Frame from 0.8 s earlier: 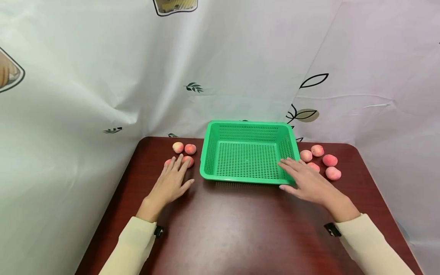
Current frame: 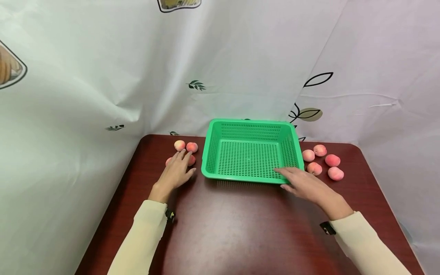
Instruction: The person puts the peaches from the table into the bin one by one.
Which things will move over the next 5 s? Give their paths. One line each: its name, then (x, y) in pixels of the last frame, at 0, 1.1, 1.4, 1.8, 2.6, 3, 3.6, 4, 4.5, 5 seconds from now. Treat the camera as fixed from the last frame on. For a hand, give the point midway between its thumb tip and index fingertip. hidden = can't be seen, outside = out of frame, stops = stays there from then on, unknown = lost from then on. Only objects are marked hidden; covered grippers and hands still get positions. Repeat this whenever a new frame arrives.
left hand: (189, 161) (192, 164) (191, 166) (191, 167) (185, 158) (187, 148) (188, 136) (192, 128) (211, 122) (225, 129)

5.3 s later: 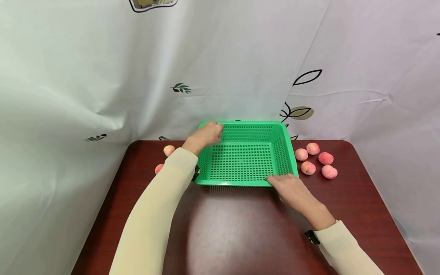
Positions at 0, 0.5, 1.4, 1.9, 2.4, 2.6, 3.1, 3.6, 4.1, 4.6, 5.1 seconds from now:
left hand: (217, 137) (219, 138) (220, 141) (220, 145) (221, 146) (219, 145) (220, 144) (219, 144) (221, 141) (219, 129) (184, 128)

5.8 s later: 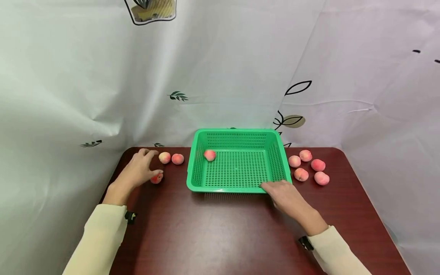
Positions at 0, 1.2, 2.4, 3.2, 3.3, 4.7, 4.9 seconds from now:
red-pink peach: (157, 177) hidden hidden (172, 148) (177, 146) (211, 136) hidden
left hand: (154, 162) (158, 182) (153, 175) (170, 148) (174, 145) (210, 135) (213, 137)

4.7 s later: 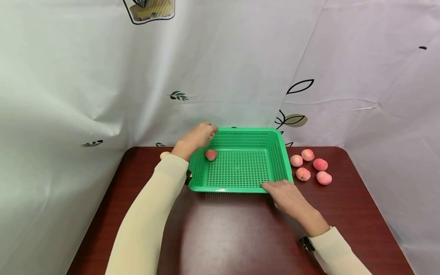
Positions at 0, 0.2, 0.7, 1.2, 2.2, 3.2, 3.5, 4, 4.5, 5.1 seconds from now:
red-pink peach: (212, 135) hidden hidden hidden hidden hidden hidden hidden (221, 153) (221, 153)
left hand: (211, 135) (213, 137) (219, 146) (223, 148) (223, 156) (224, 154) (224, 153) (225, 147) (226, 142) (211, 132)

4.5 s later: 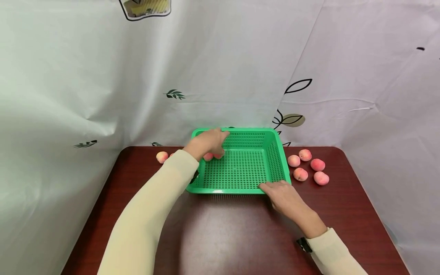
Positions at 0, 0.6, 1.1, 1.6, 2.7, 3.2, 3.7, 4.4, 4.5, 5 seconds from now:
pink peach: (175, 159) (175, 159) (175, 159) (175, 159) (175, 159) hidden hidden (178, 156) (178, 155) (172, 149)
left hand: (223, 142) (208, 132) (182, 132) (171, 144) (177, 156) (179, 158) (178, 159) (176, 155) (175, 155) (170, 148)

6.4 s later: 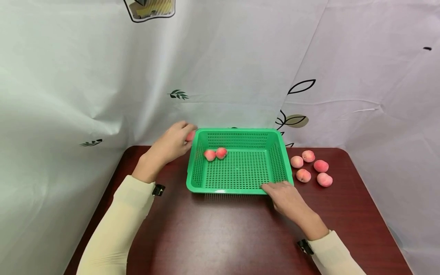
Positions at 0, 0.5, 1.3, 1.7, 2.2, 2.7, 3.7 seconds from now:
pink peach: (190, 135) (205, 134) (220, 131) (226, 135) (231, 141) (235, 145) hidden
left hand: (189, 135) (205, 133) (222, 132) (227, 136) (228, 144) (236, 144) (238, 149)

